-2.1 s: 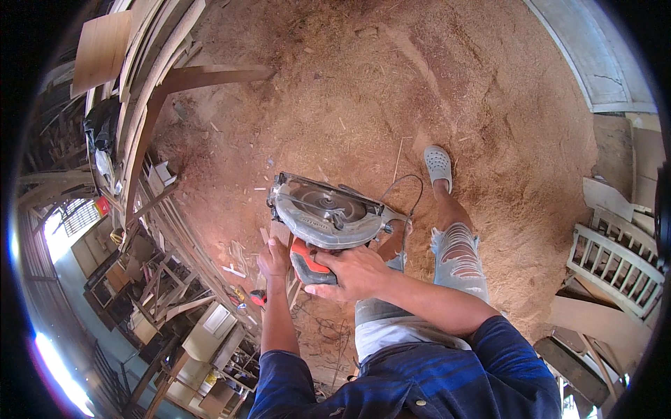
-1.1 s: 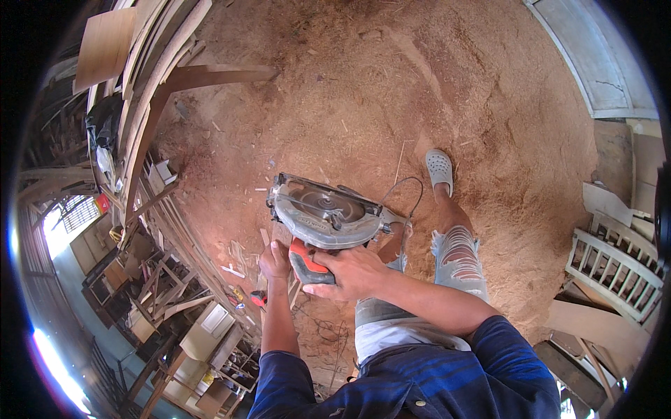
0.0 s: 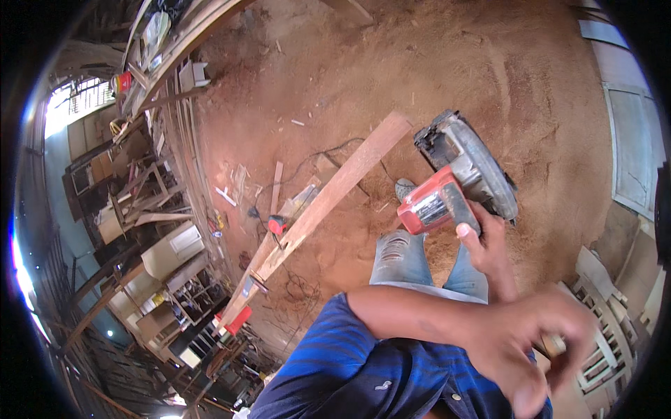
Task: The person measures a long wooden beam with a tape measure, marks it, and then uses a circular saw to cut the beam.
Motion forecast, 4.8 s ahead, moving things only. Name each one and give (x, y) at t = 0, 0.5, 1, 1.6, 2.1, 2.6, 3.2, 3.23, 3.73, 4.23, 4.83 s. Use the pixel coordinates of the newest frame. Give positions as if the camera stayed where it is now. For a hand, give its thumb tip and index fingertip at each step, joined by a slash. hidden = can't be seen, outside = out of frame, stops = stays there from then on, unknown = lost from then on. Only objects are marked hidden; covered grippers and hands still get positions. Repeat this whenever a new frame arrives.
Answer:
red and silver circular saw: (459, 180) (453, 179) (455, 176) (457, 179) (455, 178) (443, 178) (420, 167) (419, 166) (414, 155) (416, 165) (424, 177)
left hand: (517, 414)/(545, 376) outside outside unknown
right hand: (458, 225)/(459, 201) (455, 227)/(456, 204) (454, 228)/(456, 204) (454, 231)/(457, 205) (451, 232)/(454, 207) (465, 215)/(462, 200) (458, 158)/(458, 166) (458, 156)/(459, 165) (466, 146)/(466, 158) (446, 149)/(456, 169) (440, 213)/(442, 197)

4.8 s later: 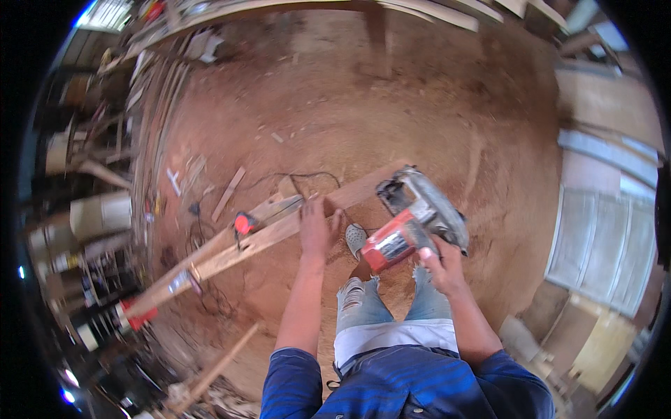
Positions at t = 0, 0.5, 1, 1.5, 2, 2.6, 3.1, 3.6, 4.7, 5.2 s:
red and silver circular saw: (414, 220) (416, 221) (412, 214) (415, 214) (410, 208) (412, 207) (408, 202) (406, 198) (420, 186) (524, 150)
left hand: (338, 211)/(324, 202) (319, 188)/(309, 194) (307, 185)/(295, 196) (305, 185)/(294, 194) (307, 186)/(299, 198) (305, 185)/(301, 201) (304, 185)/(303, 203) (296, 188)/(297, 192) (312, 198)/(307, 200) (384, 185)/(368, 178)
right hand: (423, 250)/(422, 239) (397, 267)/(405, 244) (391, 257)/(392, 236) (395, 255)/(395, 234) (390, 247)/(387, 229) (392, 242)/(386, 229) (383, 239)/(380, 221) (382, 233)/(379, 217) (403, 221)/(407, 202) (535, 190)/(525, 176)

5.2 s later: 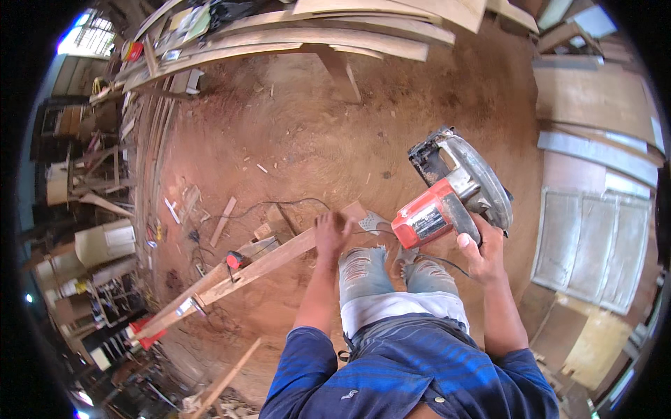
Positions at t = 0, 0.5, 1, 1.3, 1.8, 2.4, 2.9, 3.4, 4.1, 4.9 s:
red and silver circular saw: (453, 195) (275, 121) (226, 104) (202, 114) (137, 162) (114, 199) (108, 225) (102, 254) (106, 261) (118, 298)
left hand: (348, 219)/(335, 213) (381, 210)/(378, 209) (377, 206)/(359, 198) (392, 205)/(368, 204) (406, 192)/(394, 201) (389, 214)/(399, 215) (231, 212)/(240, 209) (89, 268)/(89, 270) (64, 287)/(52, 281) (88, 337)/(77, 322)
right hand: (457, 237)/(458, 216) (371, 135)/(378, 136) (296, 89)/(302, 97) (249, 87)/(268, 95) (166, 122)/(185, 123) (128, 175)/(141, 174) (120, 208)/(129, 205) (112, 239)/(119, 235) (114, 254)/(118, 249) (122, 286)/(125, 280)

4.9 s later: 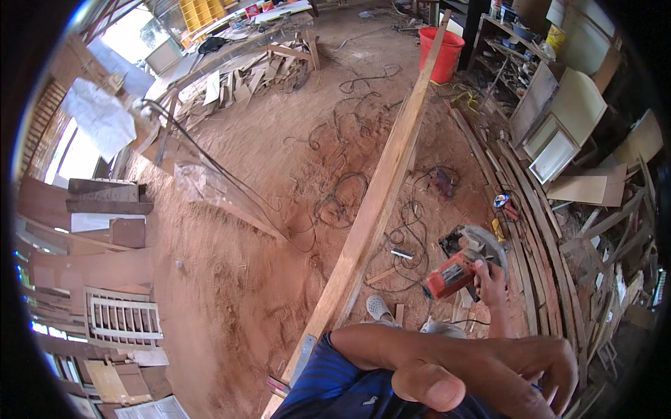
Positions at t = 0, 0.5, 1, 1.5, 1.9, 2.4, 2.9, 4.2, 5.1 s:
red and silver circular saw: (467, 264) (483, 213) (487, 186) (476, 206) (456, 222) (450, 227) stops
steel try square with red handle: (295, 368) (295, 368) (295, 368) (295, 368) (295, 368) (295, 368) (295, 368) (295, 368) (302, 356)
left hand: (440, 394)/outside (388, 221)/(364, 202) (371, 257)/(346, 230) (377, 258)/(349, 233) (372, 264)/(348, 237) (386, 256)/(361, 230) (372, 295)/(361, 278) (335, 393)/(331, 388) outside
right hand: (479, 261)/(476, 274) (483, 221)/(481, 233) (470, 204)/(471, 213) (456, 223)/(462, 222) (439, 246)/(440, 239) (430, 266)/(429, 264) (408, 293)/(406, 288) (326, 381)/(325, 380) (287, 374)/(290, 362)

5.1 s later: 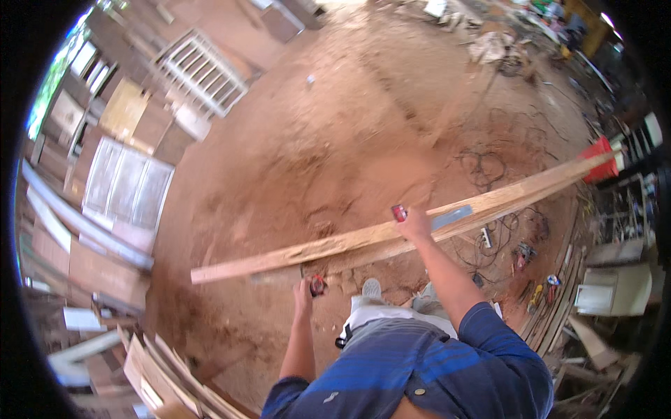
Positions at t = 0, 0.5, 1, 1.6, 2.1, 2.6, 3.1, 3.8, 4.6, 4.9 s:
long wooden beam: (396, 229) (396, 229) (396, 229) (514, 191) (504, 195) (486, 203) (507, 196) (532, 185) (514, 192) (519, 195)
red and black tape measure: (317, 285) (402, 255) (492, 249) (533, 239) (518, 233) (504, 221) (507, 209) (550, 195) (537, 209) (536, 212)
steel try square with red handle: (432, 219) (476, 241) (525, 250) (543, 272) (533, 266) (525, 252) (529, 241) (564, 226) (553, 241) (550, 246)
left hand: (308, 278)/(315, 277) (397, 246)/(405, 248) (483, 240)/(484, 250) (455, 219)/(451, 199) (441, 226)/(438, 207) (357, 253)/(352, 233) (429, 234)/(427, 207) (474, 215)/(467, 197) (397, 245)/(385, 226) (402, 239)/(392, 215)
right hand: (396, 223)/(407, 216) (419, 259)/(430, 243) (486, 263)/(490, 238) (520, 245)/(525, 245) (502, 240)/(510, 236) (488, 230)/(497, 225) (491, 218)/(502, 213) (537, 202)/(539, 204) (525, 215)/(529, 215) (522, 219)/(527, 224)

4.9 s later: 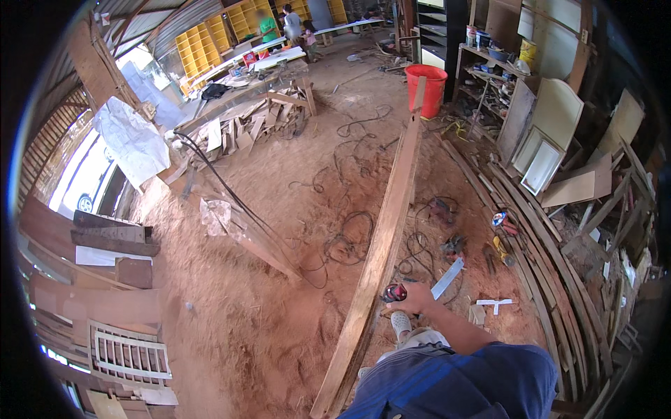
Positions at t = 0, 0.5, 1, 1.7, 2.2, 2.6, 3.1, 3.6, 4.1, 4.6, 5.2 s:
long wooden beam: (377, 267) (380, 248) (379, 246) (376, 247) (368, 257) stops
red and black tape measure: (393, 293) (386, 284) (378, 287) (361, 301) (336, 348) (331, 368) (338, 365) (334, 358) (330, 344) (336, 346) (346, 343)
steel try square with red handle: (442, 283) (435, 268) (426, 266) (403, 267) (372, 284) (373, 265) (372, 269) (372, 269) (370, 274) stops
left hand: (330, 404)/(308, 397) (356, 349)/(339, 338) (344, 383)/(327, 376) (339, 363)/(324, 359) (341, 346)/(338, 338) (337, 361)/(331, 361) (336, 362)/(336, 360) (325, 362)/(331, 353) (312, 352)/(327, 336) (341, 352)/(328, 344) (344, 377)/(332, 373)
right hand: (390, 308)/(403, 294) (383, 298)/(393, 283) (376, 301)/(384, 282) (363, 316)/(367, 296) (349, 340)/(342, 319) (341, 304)/(345, 286) (342, 309)/(341, 288) (345, 307)/(348, 292) (340, 356)/(318, 337) (341, 354)/(321, 342) (353, 353)/(348, 350)

